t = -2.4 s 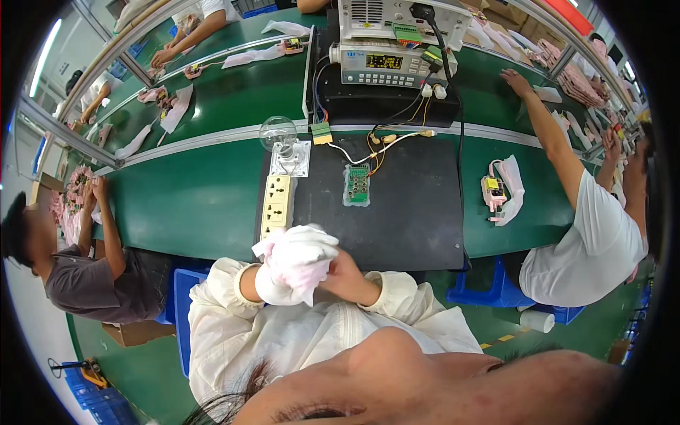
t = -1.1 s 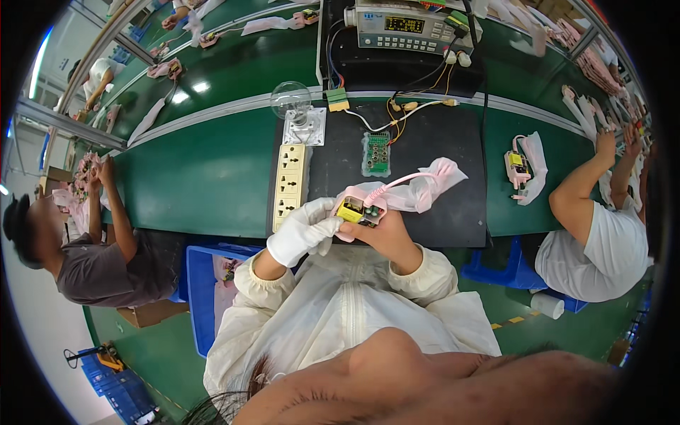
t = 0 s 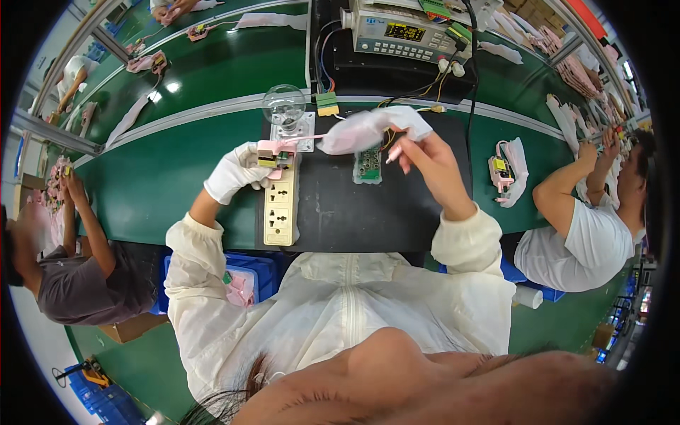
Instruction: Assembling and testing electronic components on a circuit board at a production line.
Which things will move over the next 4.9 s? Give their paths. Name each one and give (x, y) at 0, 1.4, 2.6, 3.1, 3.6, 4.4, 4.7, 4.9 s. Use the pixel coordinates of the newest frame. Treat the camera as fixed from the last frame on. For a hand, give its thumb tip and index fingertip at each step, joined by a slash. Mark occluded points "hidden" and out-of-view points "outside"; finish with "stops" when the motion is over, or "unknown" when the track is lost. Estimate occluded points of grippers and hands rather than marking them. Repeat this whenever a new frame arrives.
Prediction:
left hand: (272, 167)/(273, 152) (273, 178)/(271, 159) (261, 175)/(272, 156) (261, 173)/(273, 156) (264, 171)/(272, 157) (275, 179)/(279, 154) stops
right hand: (409, 140)/(397, 135) (390, 169)/(388, 154) (382, 166)/(384, 156) (385, 164)/(389, 156) (385, 163)/(386, 157) (383, 164)/(383, 153) stops

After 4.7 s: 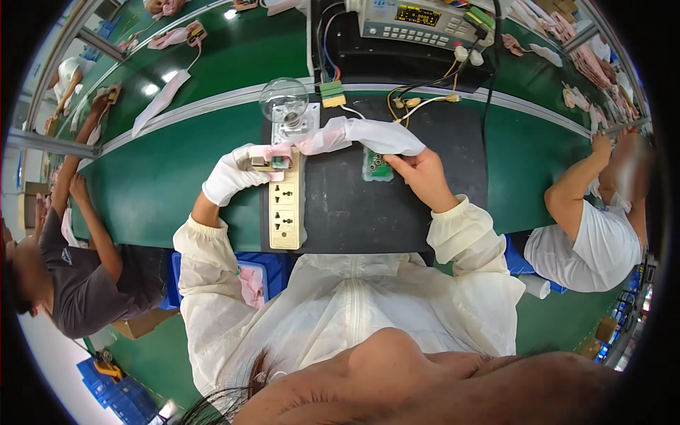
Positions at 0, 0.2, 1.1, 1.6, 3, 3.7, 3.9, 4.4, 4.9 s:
pink power adapter with sleeved cable: (273, 161) (271, 163) (271, 163) (272, 162) (269, 167) (280, 165) (277, 167) (278, 166) (283, 208)
left hand: (278, 176)/(279, 151) (278, 177)/(275, 159) (271, 177)/(263, 159) (271, 176)/(272, 152) (280, 180)/(271, 165) (282, 181)/(281, 157) (284, 178)/(282, 156) (281, 174)/(280, 150) (271, 203)/(299, 177)
right hand: (390, 157)/(390, 141) (390, 160)/(391, 141) (393, 160)/(388, 151) (388, 159)/(391, 137) (399, 162)/(399, 155) (411, 150)/(413, 145) (401, 155)/(403, 149) (404, 155)/(406, 151) (381, 225)/(382, 224)

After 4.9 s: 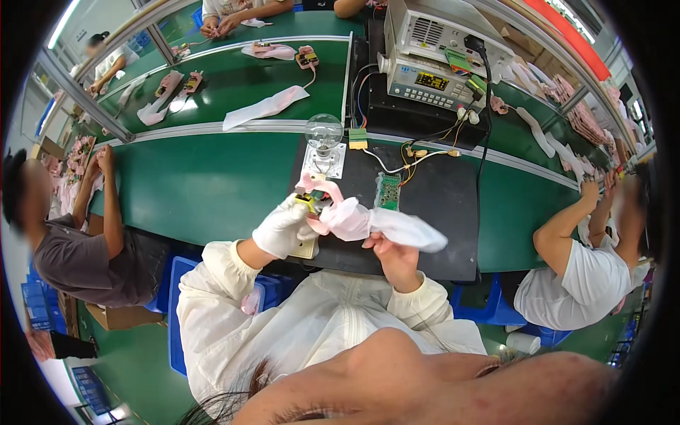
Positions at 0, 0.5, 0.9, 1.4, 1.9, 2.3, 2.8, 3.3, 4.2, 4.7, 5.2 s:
pink power adapter with sleeved cable: (313, 202) (364, 217) (391, 238) (523, 205) (517, 199) stops
pink power adapter with sleeved cable: (307, 57) (307, 57) (307, 57) (307, 57) (332, 59) (242, 44) (194, 233) (457, 278) (389, 291) (291, 179) (309, 182)
left hand: (301, 202)/(323, 191) (357, 216)/(373, 205) (383, 241)/(389, 223) (309, 109)/(300, 87) (324, 93)/(313, 85) (246, 37)/(232, 30) (240, 242)/(171, 190) (436, 316)/(468, 297) (368, 303)/(378, 292) (308, 197)/(309, 181) (312, 197)/(312, 177)
right hand: (383, 241)/(383, 240) (394, 271)/(385, 265) (378, 270)/(401, 230) (526, 223)/(519, 205) (528, 193)/(520, 200) (529, 220)/(539, 216) (386, 265)/(411, 217) (368, 277)/(377, 229) (411, 295)/(389, 278) (412, 229)/(404, 227) (421, 181)/(416, 178)

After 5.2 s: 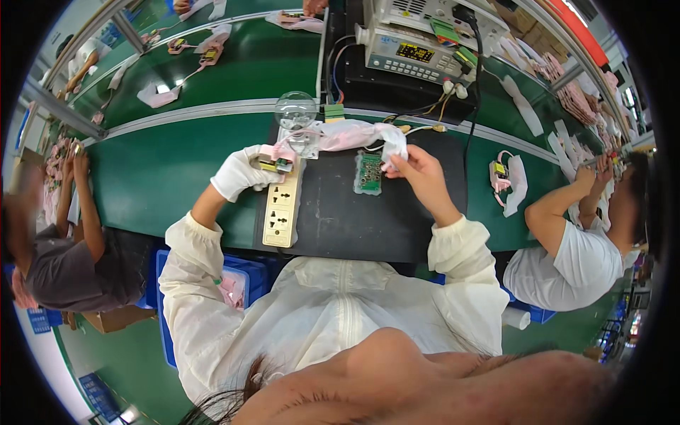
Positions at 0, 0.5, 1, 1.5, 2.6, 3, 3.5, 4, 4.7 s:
pink power adapter with sleeved cable: (276, 163) (271, 164) (274, 167) (273, 169) (272, 168) (274, 167) (281, 164) (279, 159) (336, 188)
left hand: (281, 178)/(280, 157) (272, 187)/(280, 160) (266, 187)/(277, 158) (265, 188)/(276, 162) (266, 170)/(274, 157) (265, 175)/(274, 158) (276, 173)/(280, 156) (259, 160)/(282, 143) (256, 166)/(289, 173)
right hand: (397, 159)/(391, 155) (384, 173)/(387, 166) (387, 177)/(383, 168) (385, 178)/(381, 168) (384, 180)/(379, 168) (384, 181)/(380, 168) (395, 160)/(394, 152) (354, 195)/(347, 182) (346, 213)/(346, 175)

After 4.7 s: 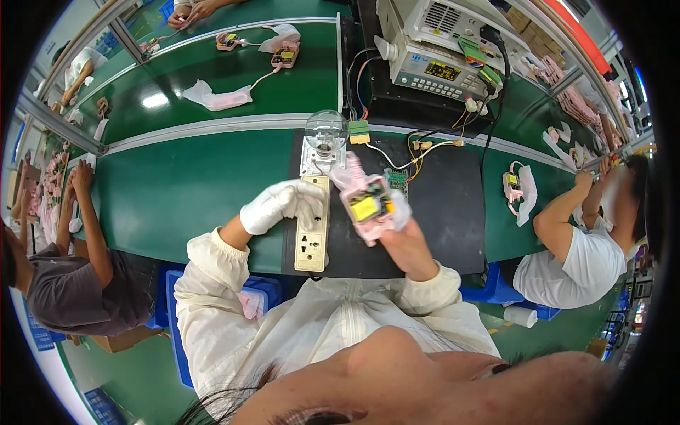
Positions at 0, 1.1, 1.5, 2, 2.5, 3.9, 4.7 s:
pink power adapter with sleeved cable: (369, 207) (507, 195) (513, 196) (513, 196) hidden hidden hidden
pink power adapter with sleeved cable: (285, 55) (285, 55) (285, 55) (285, 55) (333, 51) hidden (427, 272)
left hand: (290, 189)/(322, 194) (263, 143)/(280, 141) (272, 105)/(264, 86) (275, 95)/(269, 83) (268, 97)/(262, 85) (441, 276)/(452, 229) (366, 259)/(370, 247)
right hand: (386, 235)/(379, 194) (515, 205)/(514, 207) (583, 241)/(596, 194) (625, 224)/(631, 197) (608, 202)/(609, 161) (413, 240)/(458, 193) (408, 256)/(398, 226)

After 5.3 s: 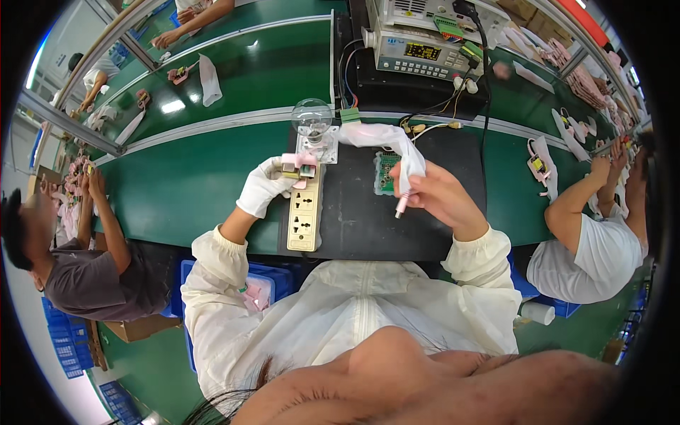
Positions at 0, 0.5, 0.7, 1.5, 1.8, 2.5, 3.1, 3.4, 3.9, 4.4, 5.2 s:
left hand: (299, 173)/(296, 159) (294, 192)/(301, 169) (288, 191)/(296, 167) (288, 191)/(298, 165) (285, 190)/(296, 164) (285, 182)/(295, 165) (292, 177)/(297, 160) (289, 180)/(295, 160) (285, 178)/(291, 160) (286, 181)/(290, 163) (285, 188)/(290, 165)
right hand: (421, 170)/(402, 169) (407, 160)/(406, 158) (402, 168)/(404, 166) (405, 178)/(400, 160) (405, 176)/(402, 145) (398, 176)/(396, 165) (398, 174)/(400, 166) (404, 158)/(405, 153) (395, 169)/(398, 164) stops

